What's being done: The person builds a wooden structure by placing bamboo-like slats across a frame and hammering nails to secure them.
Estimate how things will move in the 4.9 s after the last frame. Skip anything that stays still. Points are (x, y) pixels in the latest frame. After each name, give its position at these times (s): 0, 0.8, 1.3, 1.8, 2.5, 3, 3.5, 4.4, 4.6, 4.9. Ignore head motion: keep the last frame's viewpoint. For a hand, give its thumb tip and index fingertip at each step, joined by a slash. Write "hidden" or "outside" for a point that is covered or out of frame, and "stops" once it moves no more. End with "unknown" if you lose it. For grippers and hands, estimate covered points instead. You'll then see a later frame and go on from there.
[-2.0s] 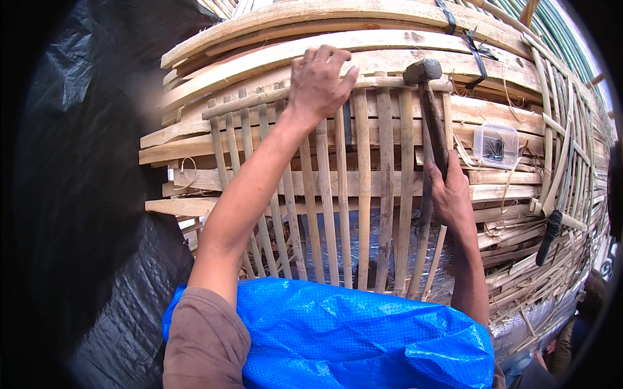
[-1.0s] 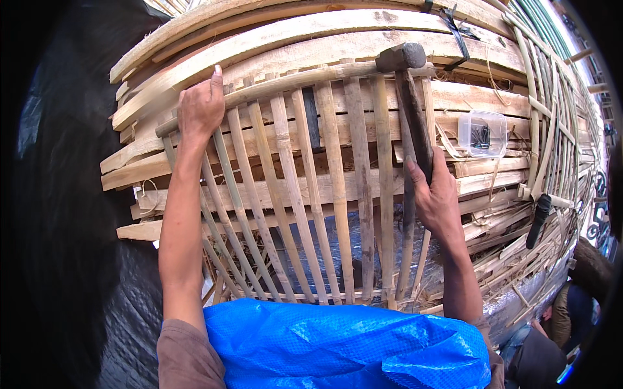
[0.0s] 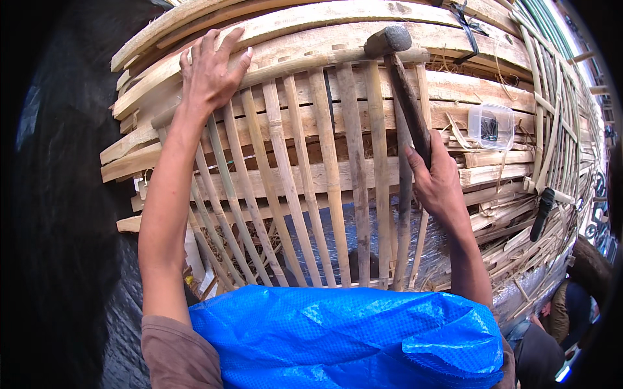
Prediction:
hammer with wooden handle: (406, 92) (428, 93) (449, 102) (448, 98) (458, 97) (455, 98) (451, 97) (460, 47) stops
left hand: (249, 55)/(237, 29) (254, 41)/(222, 24) (238, 41)/(245, 18) (364, 55)/(370, 39) (395, 56)/(395, 48) stops
right hand: (410, 147)/(420, 144) (424, 155)/(434, 147) (442, 152)/(450, 155) (440, 148)/(448, 151) (452, 149)/(454, 148) (453, 149)/(456, 149) (455, 143)/(460, 141) (477, 97)/(481, 75) (481, 89)/(485, 69) (477, 90)/(482, 70)

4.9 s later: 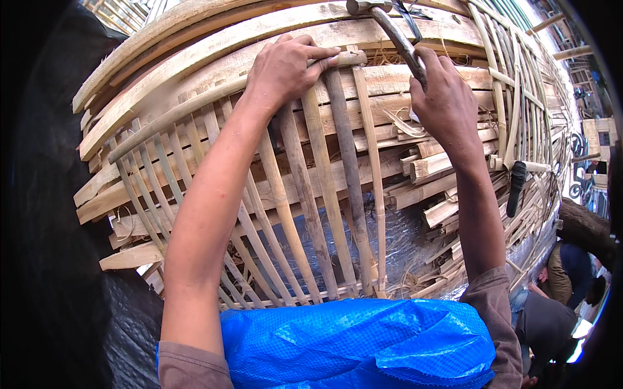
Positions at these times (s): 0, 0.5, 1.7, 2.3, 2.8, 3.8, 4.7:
hammer with wooden handle: (398, 38) (381, 18) (381, 18) (381, 18) (381, 18) (414, 86) (403, 86)
left hand: (333, 61)/(333, 53) (332, 60)/(333, 50) (329, 62)/(335, 53) (352, 56)/(354, 32) (355, 52)/(351, 24) (363, 54)/(344, 27) (368, 55)/(349, 29)
right hand: (419, 77)/(423, 55) (351, 57)/(355, 46) (358, 42)/(363, 39) (358, 41)/(360, 38) (357, 46)/(358, 40) (406, 115)/(409, 102) (396, 112)/(401, 92)

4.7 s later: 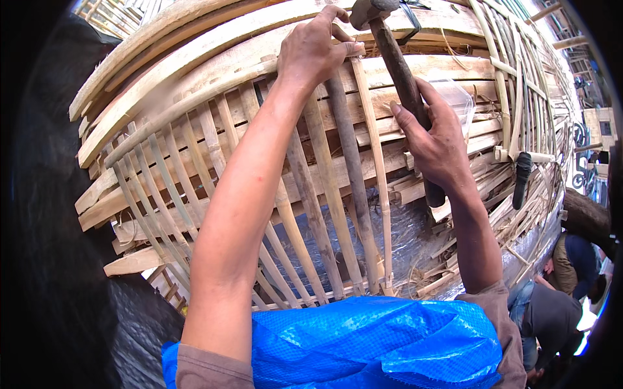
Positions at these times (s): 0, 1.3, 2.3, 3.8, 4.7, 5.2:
hammer with wooden handle: (403, 78) (423, 63) (399, 77) (427, 77) (423, 108) (403, 93)
left hand: (365, 47)/(345, 22) (357, 46)/(339, 18) (359, 43)/(340, 21) (333, 41)/(335, 28) (342, 41)/(345, 26) (314, 26)/(303, 9)
right hand: (396, 105)/(401, 84) (409, 89)/(415, 69) (395, 104)/(403, 83) (415, 108)/(417, 87) (415, 141)/(420, 121) (399, 126)/(405, 103)

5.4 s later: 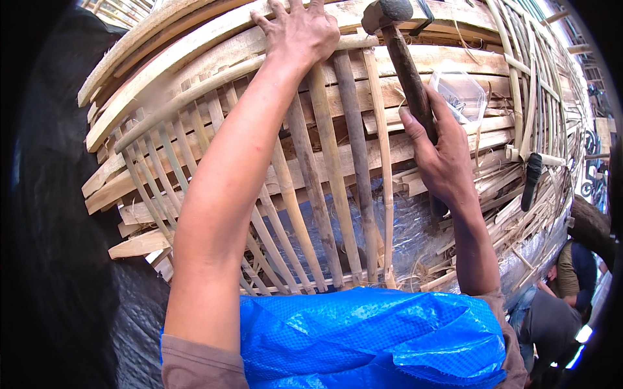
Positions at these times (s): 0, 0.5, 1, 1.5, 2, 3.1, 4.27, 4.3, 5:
hammer with wooden handle: (411, 83) (404, 78) (422, 65) (438, 54) (440, 54) (414, 116) (419, 105) stops
bamboo crosspiece slat: (238, 70) (238, 72) (236, 72) (233, 80) stops
left hand: (328, 14)/outside (325, 15)/outside (325, 16)/outside (322, 17)/outside (328, 15)/(327, 1) (346, 49)/(344, 30) (351, 54)/(346, 40) stops
right hand: (408, 114)/(415, 88) (406, 103)/(409, 86) (421, 94)/(425, 77) (434, 98)/(437, 77) (430, 97)/(435, 75) (410, 142)/(419, 123) (369, 64)/(358, 38) (366, 61)/(353, 38) (369, 33)/(378, 31)

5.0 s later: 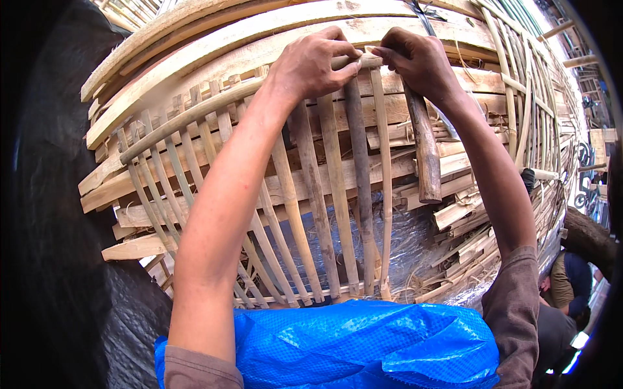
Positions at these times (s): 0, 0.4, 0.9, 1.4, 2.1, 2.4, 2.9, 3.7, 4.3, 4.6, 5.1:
left hand: (356, 66)/(355, 55) (358, 63)/(354, 54) (354, 63)/(352, 54) (353, 70)/(357, 55) (359, 69)/(365, 60) (361, 68)/(363, 58) (361, 70)/(360, 55) (363, 55)/(357, 44) (362, 55)/(356, 41) (363, 54)/(357, 40) (356, 47)/(353, 24)

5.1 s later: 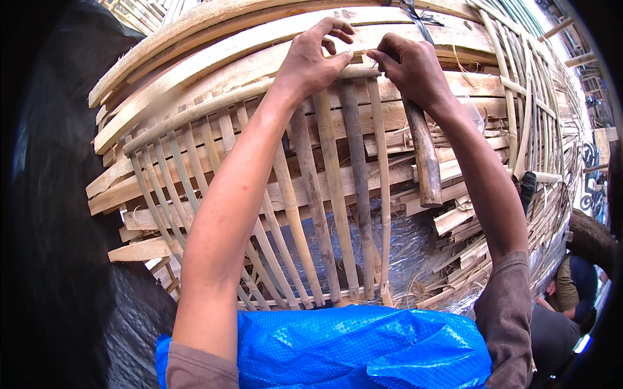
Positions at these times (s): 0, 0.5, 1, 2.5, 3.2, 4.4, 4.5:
hammer with wooden handle: (421, 134) (421, 134) (421, 134) (414, 110) (441, 87) (430, 89) (439, 80)
left hand: (353, 56)/(350, 33) (356, 60)/(354, 38) (352, 63)/(361, 33) (376, 66)/(359, 29) stops
right hand: (370, 54)/(381, 54) (368, 53)/(377, 53) (367, 53)/(376, 51) (416, 134)/(430, 102) (435, 119)/(448, 86) (437, 117)/(441, 72) (445, 109)/(449, 63)

